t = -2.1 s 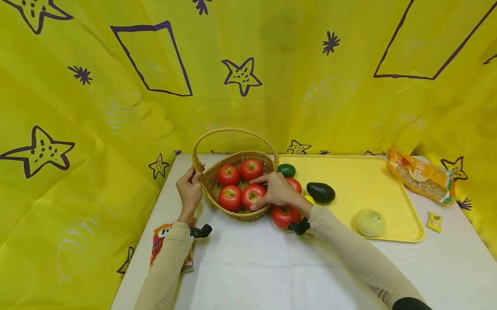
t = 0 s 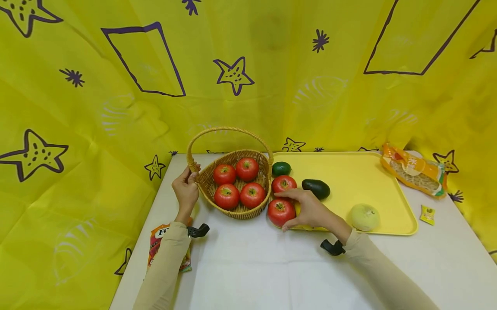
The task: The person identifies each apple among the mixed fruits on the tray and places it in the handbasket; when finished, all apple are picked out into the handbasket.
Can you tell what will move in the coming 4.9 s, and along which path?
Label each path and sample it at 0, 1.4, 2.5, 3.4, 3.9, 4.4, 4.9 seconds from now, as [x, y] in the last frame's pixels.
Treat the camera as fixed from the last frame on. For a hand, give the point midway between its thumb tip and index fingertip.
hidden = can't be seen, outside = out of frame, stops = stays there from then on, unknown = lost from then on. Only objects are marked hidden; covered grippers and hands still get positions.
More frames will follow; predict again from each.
red apple: [281, 211] [281, 195] [241, 184] [221, 175] [214, 176] stops
right hand: [282, 212] [283, 196] [241, 184] [220, 173] [212, 175] [211, 178] [211, 181]

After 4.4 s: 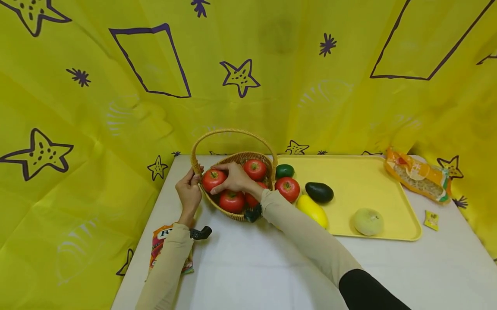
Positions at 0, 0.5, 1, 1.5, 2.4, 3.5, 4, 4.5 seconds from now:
right hand: [214, 180] [215, 182] [216, 182] [225, 182] [279, 170] [286, 188] [287, 190] [288, 183]

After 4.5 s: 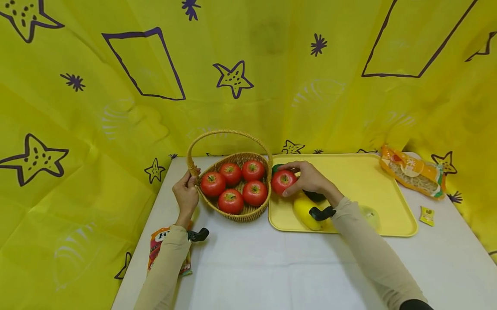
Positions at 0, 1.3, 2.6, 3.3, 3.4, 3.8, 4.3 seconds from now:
red apple: [284, 182] [282, 169] [245, 181] [239, 179] [238, 179] stops
right hand: [284, 182] [285, 167] [246, 180] [238, 178] [237, 178] [235, 174] [236, 173]

